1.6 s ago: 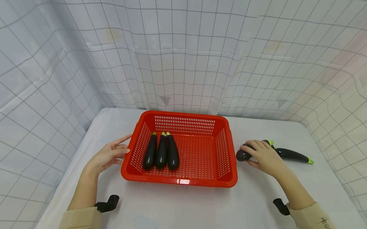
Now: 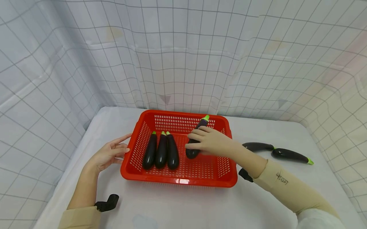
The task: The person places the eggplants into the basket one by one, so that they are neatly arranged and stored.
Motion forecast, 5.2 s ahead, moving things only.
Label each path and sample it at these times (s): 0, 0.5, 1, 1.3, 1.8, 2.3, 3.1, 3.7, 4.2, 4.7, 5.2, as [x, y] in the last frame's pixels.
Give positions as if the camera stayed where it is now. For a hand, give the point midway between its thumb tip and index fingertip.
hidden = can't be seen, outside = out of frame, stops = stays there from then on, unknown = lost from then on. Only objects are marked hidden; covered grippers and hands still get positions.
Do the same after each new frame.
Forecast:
dark purple eggplant with green stem: [197, 139] [190, 147] [187, 152] [188, 150] [186, 152] stops
right hand: [187, 151] [182, 159] [180, 163] [181, 161] [180, 161] [180, 161] [192, 147] [218, 134] [236, 140] [240, 148] [240, 148]

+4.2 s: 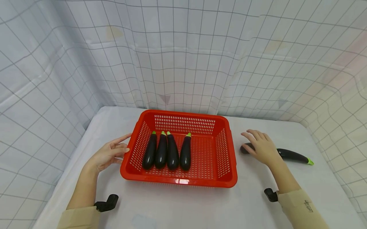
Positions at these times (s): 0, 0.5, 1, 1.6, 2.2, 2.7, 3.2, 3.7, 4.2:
dark purple eggplant with green stem: [256, 148] [256, 148] [257, 147] [256, 142] [252, 128] [239, 124] [219, 129] [205, 140] [200, 145]
right hand: [237, 140] [240, 148] [240, 148] [239, 145] [235, 133] [224, 131] [206, 139] [193, 152] [189, 158]

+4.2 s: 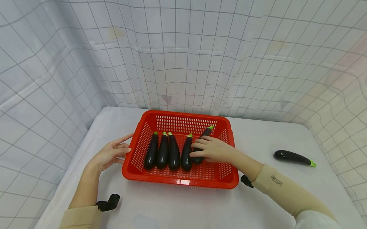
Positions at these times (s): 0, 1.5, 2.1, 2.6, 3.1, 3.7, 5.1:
dark purple eggplant with green stem: [202, 145] [200, 151] stops
right hand: [190, 158] [190, 162] [191, 160] [199, 150] [228, 135] [262, 141] [274, 154]

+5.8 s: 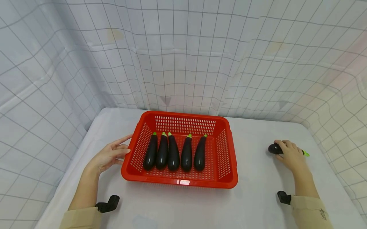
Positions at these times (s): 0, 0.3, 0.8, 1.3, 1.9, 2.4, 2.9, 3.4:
dark purple eggplant with green stem: [288, 150] [280, 140] [262, 127] [236, 129] [215, 142] [212, 148] [209, 153] [210, 155]
right hand: [269, 149] [262, 141] [246, 133] [223, 139] [204, 154] [201, 160] [199, 164] [200, 164]

